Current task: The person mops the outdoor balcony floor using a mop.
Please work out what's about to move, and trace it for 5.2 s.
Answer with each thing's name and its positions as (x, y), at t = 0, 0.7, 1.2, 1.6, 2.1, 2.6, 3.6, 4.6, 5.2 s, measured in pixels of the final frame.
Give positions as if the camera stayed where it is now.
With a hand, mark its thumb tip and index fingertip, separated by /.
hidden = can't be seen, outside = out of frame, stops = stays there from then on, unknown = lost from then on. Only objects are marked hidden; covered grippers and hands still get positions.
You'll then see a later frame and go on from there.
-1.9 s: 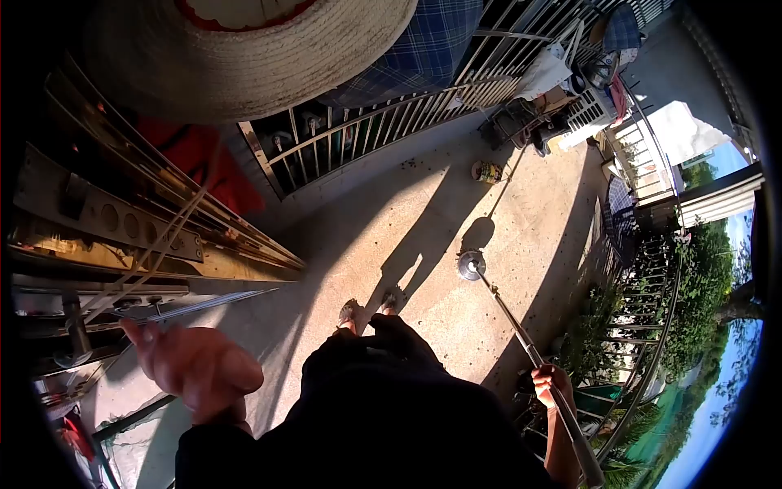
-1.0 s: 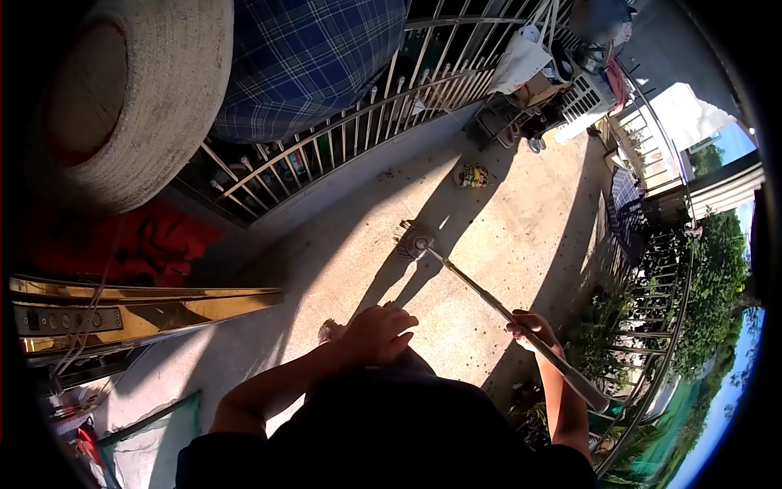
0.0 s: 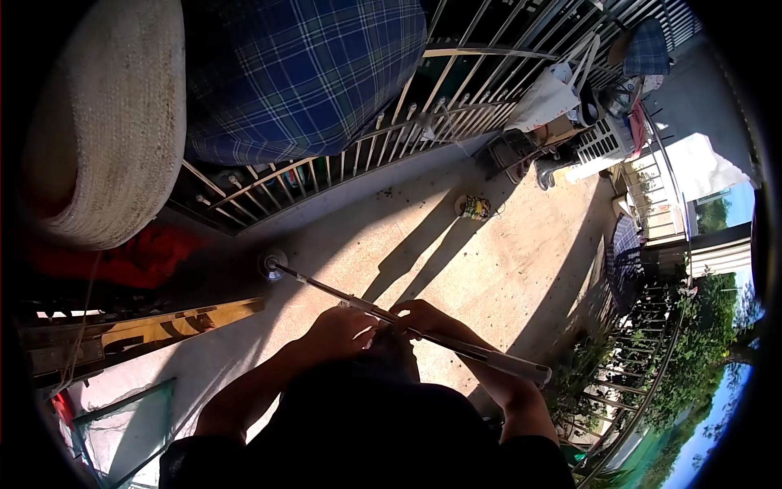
spin mop with metal handle: (373, 309) (552, 197) (590, 244) (583, 274) (479, 258) (305, 269) (460, 224) (552, 226) (555, 169)
small yellow printed bag: (473, 208) (473, 208) (473, 208) (473, 208) (473, 208) (473, 208) (537, 167) (476, 169) (476, 169)
left hand: (374, 335)/(375, 325) (485, 235)/(483, 230) (508, 218)/(505, 216) (529, 228)/(523, 219) (421, 207)/(404, 172) (116, 296)/(110, 283) (396, 270)/(397, 265) (526, 202)/(523, 204) (545, 151)/(545, 153)
right hand: (399, 329)/(390, 315) (566, 205)/(570, 208) (604, 254)/(603, 259) (581, 265)/(583, 269) (471, 263)/(456, 267) (301, 261)/(298, 268) (441, 222)/(439, 225) (524, 227)/(521, 229) (537, 172)/(535, 176)

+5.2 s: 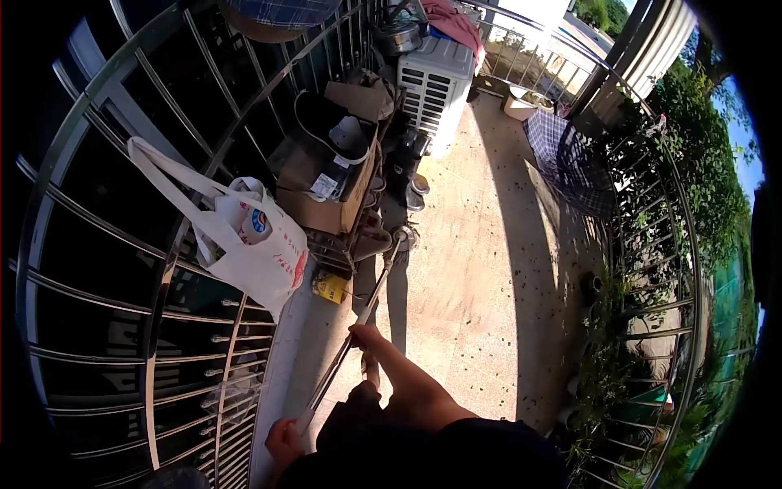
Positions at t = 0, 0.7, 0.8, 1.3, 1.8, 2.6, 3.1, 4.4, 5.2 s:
spin mop with metal handle: (357, 330) (442, 203) (446, 197) (467, 276) (459, 285) (470, 259) (488, 294) (419, 265) (400, 270)
dark shoe with tan sole: (370, 243) (370, 243) (370, 243) (370, 243) (395, 280) (361, 253) stops
dark blue rubber boot: (407, 177) (407, 177) (407, 177) (407, 177) (407, 177) (407, 177) (407, 177) (421, 148) (413, 167)
left hand: (290, 426)/(293, 422) (413, 256)/(410, 253) (426, 244)/(421, 240) (374, 292)/(373, 291) (359, 300)/(359, 304) (412, 277)/(404, 285) (429, 307)/(419, 313) (405, 343)/(393, 349) (408, 387)/(401, 394)
right hand: (352, 328)/(353, 335) (430, 209)/(432, 215) (434, 205)/(436, 210) (455, 273)/(460, 278) (403, 296)/(410, 290) (463, 256)/(467, 249) (485, 301)/(486, 305) (410, 275)/(409, 277) (392, 275)/(394, 278)

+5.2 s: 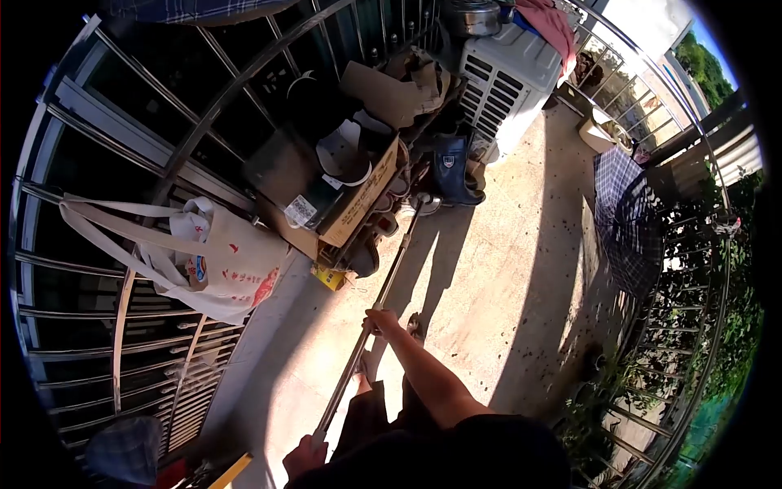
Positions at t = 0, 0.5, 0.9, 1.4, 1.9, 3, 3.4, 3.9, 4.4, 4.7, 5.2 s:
spin mop with metal handle: (370, 323) (343, 395) (336, 470) (366, 461) (397, 448) (549, 234) (604, 202) (579, 139) (592, 139) (590, 157) (600, 132)
left hand: (320, 451)/(313, 452) outside outside unknown
right hand: (368, 316)/(369, 319) (333, 395)/(334, 397) (327, 465)/(332, 470) unknown

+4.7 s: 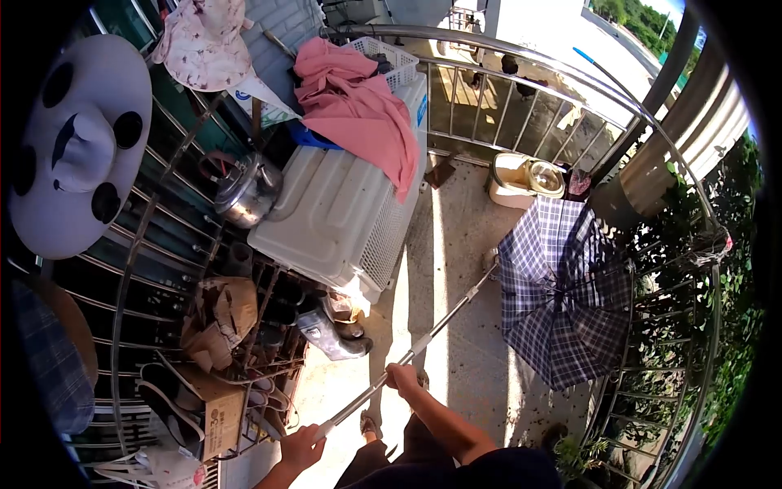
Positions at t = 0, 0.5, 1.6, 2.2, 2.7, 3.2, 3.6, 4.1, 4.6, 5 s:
spin mop with metal handle: (403, 363) (393, 348) (406, 131) (454, 145) (457, 159) (400, 123) (390, 124) (386, 128) (443, 120) (420, 63)
rusty cleaver: (440, 172) (440, 172) (440, 172) (440, 172) (446, 183) (455, 161) (435, 40) (368, 60) stops
left hand: (325, 441)/(317, 430) (347, 453)/(329, 437) (385, 125)/(383, 127) (391, 113)/(387, 119) (391, 122)/(386, 129) (388, 119)/(389, 125) (388, 119)/(389, 123) (388, 121)/(389, 124) (427, 59)/(430, 56) outside/(353, 3)
right hand: (389, 367)/(388, 372) (380, 351)/(382, 358) (471, 172)/(471, 172) (447, 158)/(446, 156) (456, 178)/(457, 178) (466, 166)/(468, 169) (451, 50)/(454, 50) (387, 50)/(393, 48) (462, 152)/(453, 162) (420, 102)/(419, 106)

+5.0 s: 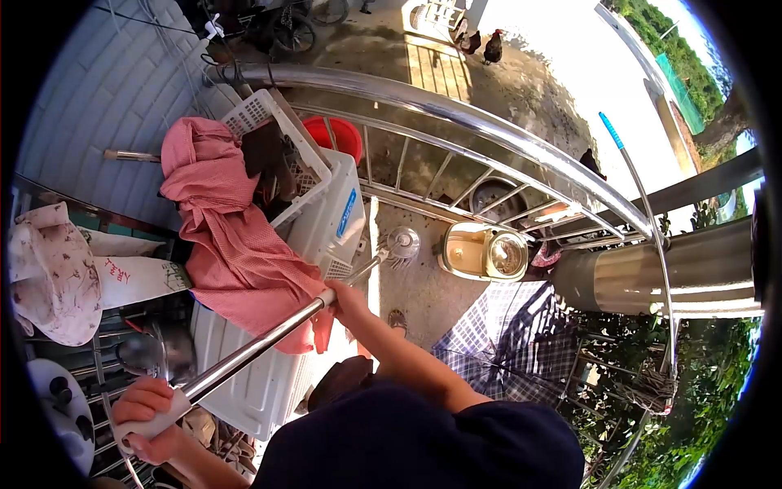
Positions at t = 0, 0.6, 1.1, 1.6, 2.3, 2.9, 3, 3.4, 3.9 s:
spin mop with metal handle: (305, 313) (354, 316) (383, 245) (378, 273) (392, 253) (306, 429) (294, 433) (338, 288) (335, 366)
left hand: (138, 444)/(143, 408) (202, 471)/(179, 442) (423, 291)/(411, 285) (264, 469)/(271, 450) (331, 285)/(329, 291) outside/(163, 481) outside (280, 351)/(277, 352) outside/(190, 475)
right hand: (328, 282)/(326, 287) (357, 285)/(357, 295) (368, 218)/(372, 226) (367, 243)/(365, 253) (397, 232)/(397, 238) (356, 374)/(353, 379) (342, 362)/(338, 368) (364, 245)/(364, 256) (368, 303)/(363, 312)

